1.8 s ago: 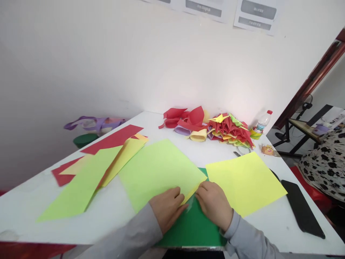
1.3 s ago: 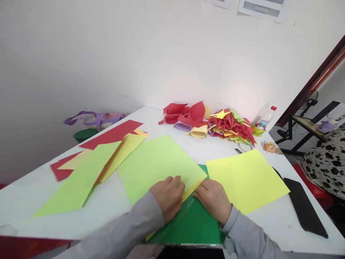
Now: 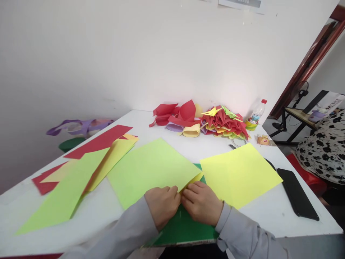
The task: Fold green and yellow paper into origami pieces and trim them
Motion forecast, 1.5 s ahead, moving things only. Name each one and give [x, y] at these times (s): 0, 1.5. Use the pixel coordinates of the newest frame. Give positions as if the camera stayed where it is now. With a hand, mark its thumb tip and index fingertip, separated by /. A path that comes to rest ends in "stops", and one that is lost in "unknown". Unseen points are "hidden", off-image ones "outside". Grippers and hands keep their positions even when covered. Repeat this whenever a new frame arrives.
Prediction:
left hand: [170, 198]/[170, 207] [167, 207]/[165, 208]
right hand: [182, 200]/[185, 203] [198, 184]/[194, 181]

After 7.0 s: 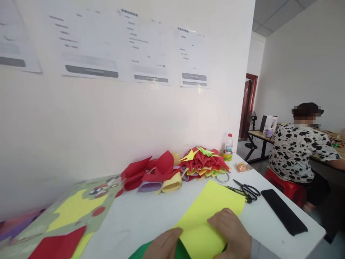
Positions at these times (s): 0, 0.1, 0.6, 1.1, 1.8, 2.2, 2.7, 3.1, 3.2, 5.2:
yellow paper sheet: [208, 219] [206, 218] [196, 228] [190, 234] [180, 224] [183, 226] [185, 228] [186, 223] [188, 224] [184, 230]
left hand: [171, 240]/[181, 229] [170, 240]/[180, 229] [159, 246]/[170, 231] [154, 238]/[158, 225] [140, 227]/[141, 220] [143, 226]/[143, 221] [144, 226]/[145, 222] [147, 226]/[146, 223] [147, 225]/[146, 223] outside
right hand: outside/[207, 221] [210, 258]/[208, 214] [214, 215]/[208, 202] [219, 204]/[214, 201] [226, 197]/[221, 193] [226, 197]/[222, 192] [227, 195]/[222, 191] [226, 196]/[222, 192] [226, 196]/[222, 191] [218, 202]/[220, 198]

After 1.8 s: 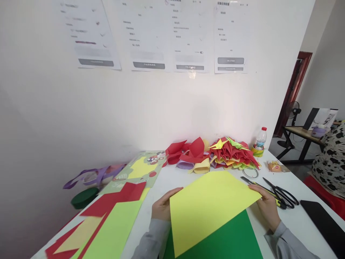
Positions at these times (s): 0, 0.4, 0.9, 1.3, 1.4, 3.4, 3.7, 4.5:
yellow paper sheet: [209, 205] [212, 207] [213, 210] [215, 206] [216, 207] [212, 211] stops
long light green paper strip: [116, 230] [116, 230] [116, 230] [116, 230] [116, 230] [113, 233] [115, 227] [121, 209]
left hand: [180, 196]/[180, 191] [181, 196]/[181, 192] [182, 197]/[182, 193] [184, 197]/[183, 194] [184, 197]/[183, 194] [116, 239]/[107, 227] [112, 234]/[112, 231] [130, 222]/[127, 216]
right hand: [255, 194]/[249, 189] [255, 194]/[251, 188] [256, 193]/[251, 187] [255, 194]/[251, 188] [255, 194]/[251, 188] [247, 197]/[249, 193] [247, 198]/[248, 195] [250, 203]/[248, 196]

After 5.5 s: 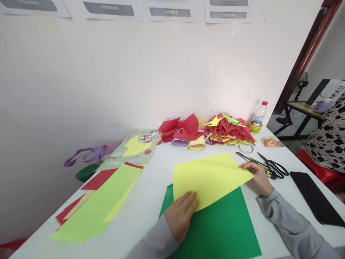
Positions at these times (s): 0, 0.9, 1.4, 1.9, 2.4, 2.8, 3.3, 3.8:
yellow paper sheet: [209, 179] [219, 178] [217, 178] [221, 183] [222, 191] [222, 191] [222, 200] [227, 203]
left hand: [184, 213]/[199, 199] [207, 201]/[210, 202] [191, 184]/[190, 176] [188, 198]/[186, 202] [191, 192]/[190, 198] [194, 187]/[198, 185] [213, 212]/[218, 204] [212, 211]/[219, 200]
right hand: [241, 172]/[244, 171] [229, 208]/[222, 195] [231, 199]/[223, 198] [230, 202]/[241, 212] [229, 200]/[245, 207] [226, 197]/[243, 201] [224, 203]/[233, 215] [220, 182]/[225, 180]

